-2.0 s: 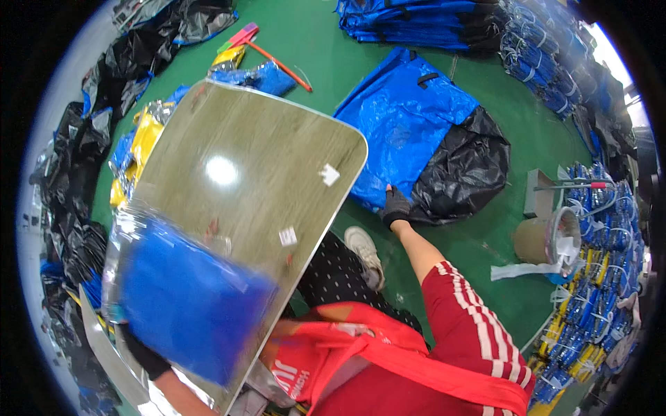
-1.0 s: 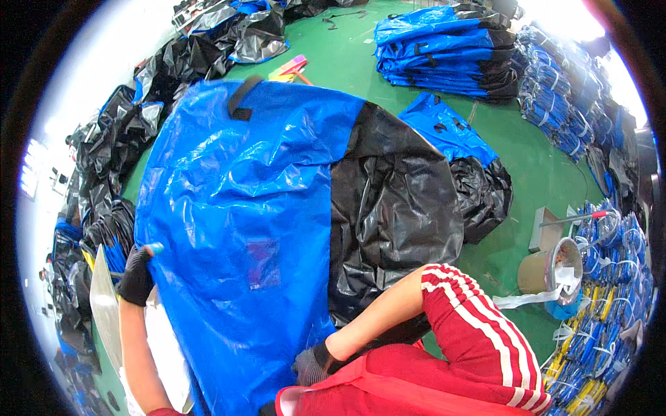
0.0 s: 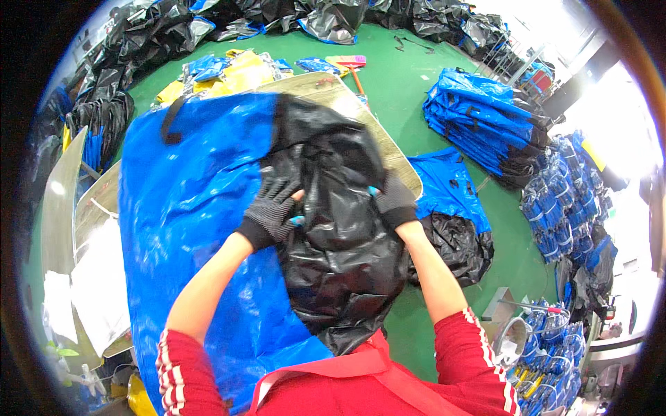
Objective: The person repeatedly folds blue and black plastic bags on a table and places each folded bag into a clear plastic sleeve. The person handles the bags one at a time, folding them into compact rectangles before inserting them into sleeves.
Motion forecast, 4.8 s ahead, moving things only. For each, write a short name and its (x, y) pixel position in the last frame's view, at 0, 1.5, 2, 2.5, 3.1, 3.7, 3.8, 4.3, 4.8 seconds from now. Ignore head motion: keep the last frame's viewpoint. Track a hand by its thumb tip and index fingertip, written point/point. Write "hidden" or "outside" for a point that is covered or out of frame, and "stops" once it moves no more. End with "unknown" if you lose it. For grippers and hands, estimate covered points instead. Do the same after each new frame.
blue and black plastic bag: (260, 229) (256, 243) (257, 200) (298, 180) (273, 207) (260, 204) (263, 206) (280, 232) (276, 239)
left hand: (301, 220)/(301, 190) (183, 356)/(164, 355) (225, 319)/(192, 302) (314, 302)/(317, 293) (143, 187)/(134, 191) (227, 193)/(217, 167) (274, 190)/(272, 164) (210, 181)/(202, 151) (126, 231)/(91, 202)
right hand: (372, 188)/(385, 171) (346, 163)/(353, 154) (330, 176)/(333, 155) (277, 183)/(275, 153) (253, 203)/(238, 171) (296, 103)/(305, 77) (293, 108)/(302, 94) (329, 191)/(311, 188) (336, 175)/(326, 166)

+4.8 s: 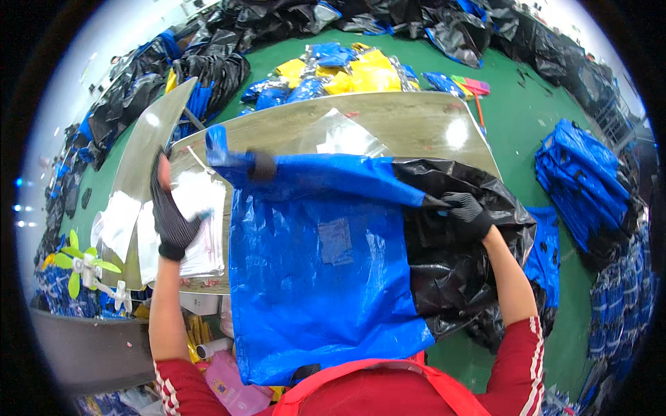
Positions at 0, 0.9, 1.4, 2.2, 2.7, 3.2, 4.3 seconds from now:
blue and black plastic bag: (359, 255) (366, 259) (385, 256) (410, 262) (393, 221) (351, 233) (390, 233)
left hand: (210, 200)/(178, 162) (231, 162)/(238, 139) (391, 231)/(401, 198) (427, 230)/(438, 206) (404, 262)/(424, 247) (211, 293)/(208, 285) (424, 231)/(428, 196)
right hand: (439, 214)/(431, 201) (444, 231)/(436, 222) (445, 215)/(456, 187) (468, 333)/(466, 324) (431, 221)/(436, 218) (433, 222)/(448, 223) (469, 255)/(478, 232)

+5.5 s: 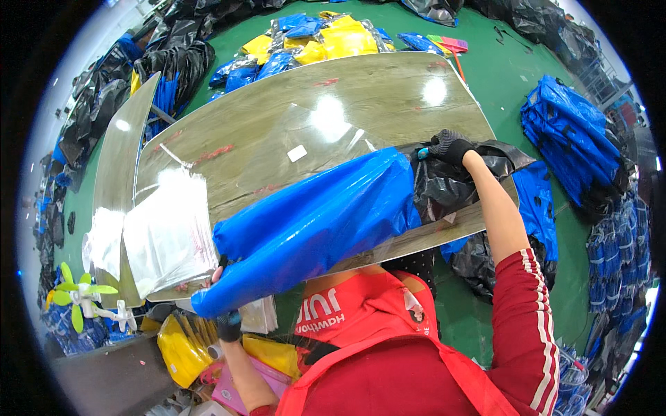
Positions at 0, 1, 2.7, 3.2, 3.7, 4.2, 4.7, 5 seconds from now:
blue and black plastic bag: (354, 213) (371, 206) (319, 222) (390, 198) (398, 194) (390, 201) (456, 195) (454, 231)
clear plastic sleeve: (312, 140) (312, 140) (312, 140) (312, 140) (312, 140) (312, 140) (312, 140) (316, 191)
left hand: (217, 281)/(216, 268) (416, 210)/(406, 162) (213, 248)/(211, 243) (398, 195)/(398, 167) (409, 207)/(423, 172) (427, 164)/(432, 148) (412, 180)/(415, 183) (370, 223)/(359, 207)
right hand: (422, 151)/(436, 149) (448, 159)/(450, 136) (305, 216)/(300, 190) (334, 230)/(331, 207) (379, 262)/(381, 233) (416, 239)/(428, 193) (484, 223)/(474, 213) (484, 253)/(474, 238)

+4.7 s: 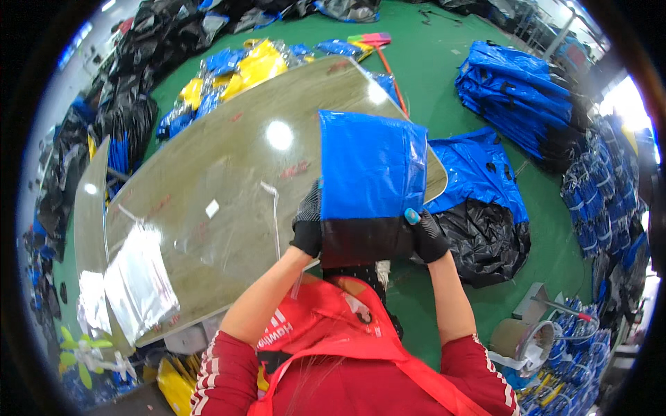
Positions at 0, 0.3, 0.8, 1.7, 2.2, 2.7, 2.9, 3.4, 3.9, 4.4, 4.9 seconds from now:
blue and black plastic bag: (370, 187) (378, 223) (359, 247) (288, 294) (288, 297) (303, 308) (311, 297) (322, 300) (309, 299) (320, 304) (306, 304)
clear plastic sleeve: (237, 213) (237, 220) (232, 220) (229, 221) (261, 208) (289, 252) (300, 236) (305, 243) (301, 258) (305, 271) (301, 277)
left hand: (319, 186)/(328, 187) (294, 236)/(280, 224) (281, 230)/(277, 226) (266, 269)/(263, 260) (241, 269)/(232, 256) (286, 336)/(275, 309) (295, 327)/(281, 310) (295, 343)/(290, 319) (279, 300)/(267, 278) (287, 326)/(281, 292) (284, 329)/(274, 292)
right hand: (406, 207)/(398, 199) (414, 237)/(405, 224) (384, 243)/(383, 229) (309, 243)/(309, 238) (328, 271)/(333, 266) (331, 326)/(333, 283) (336, 301)/(339, 289) (349, 343)/(346, 316) (332, 300)/(333, 276) (340, 309)/(342, 271) (340, 338)/(337, 288)

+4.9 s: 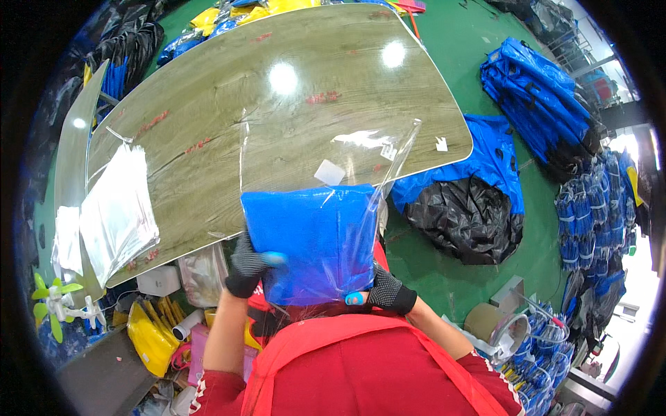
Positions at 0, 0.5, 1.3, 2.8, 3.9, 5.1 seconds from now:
blue and black plastic bag: (312, 246) (321, 250) (305, 241) (317, 254) (303, 230) (315, 230)
clear plastic sleeve: (315, 213) (321, 225) (306, 236) (316, 240) (301, 213) (312, 219)
left hand: (284, 273)/(273, 229) (278, 265)/(278, 242) (288, 302)/(288, 271) (249, 173)/(256, 180) (264, 189)/(260, 171) (246, 145)/(256, 139)
right hand: (350, 289)/(348, 233) (359, 269)/(354, 218) (378, 233)/(354, 217) (357, 149)/(358, 147) (335, 160)/(331, 145) (293, 90)/(298, 83)

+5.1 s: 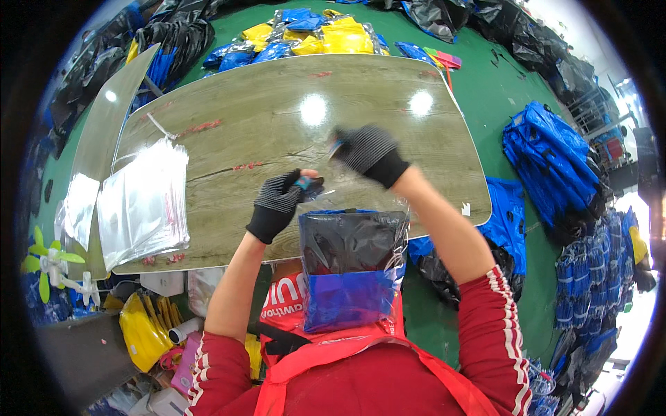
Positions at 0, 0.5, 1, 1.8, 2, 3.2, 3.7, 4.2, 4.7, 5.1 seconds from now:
blue and black plastic bag: (352, 270) (346, 268) (365, 264) (517, 98) (517, 98) hidden hidden hidden hidden hidden
clear plastic sleeve: (352, 260) (347, 258) (366, 261) (521, 101) (521, 101) hidden hidden hidden hidden hidden
blue and black plastic bag: (494, 239) (494, 239) (494, 239) (501, 240) (554, 197) (317, 201) (318, 197) (352, 170) (368, 202) (324, 198)
left hand: (302, 180)/(309, 175) (271, 179)/(288, 178) (269, 210)/(286, 194) (279, 111)/(297, 106) (284, 129)/(310, 130) (213, 330)/(214, 338) (172, 149)/(183, 150) (187, 134)/(177, 123) (396, 180)/(409, 167) (387, 212)/(379, 164)
right hand: (354, 140)/(358, 133) (414, 169)/(397, 170) (397, 242)/(390, 214) (503, 226)/(501, 228) (542, 204)/(540, 197) (486, 178)/(477, 177) (464, 168)/(483, 155) (486, 156)/(488, 149) (454, 204)/(455, 175) (430, 178)/(423, 178)

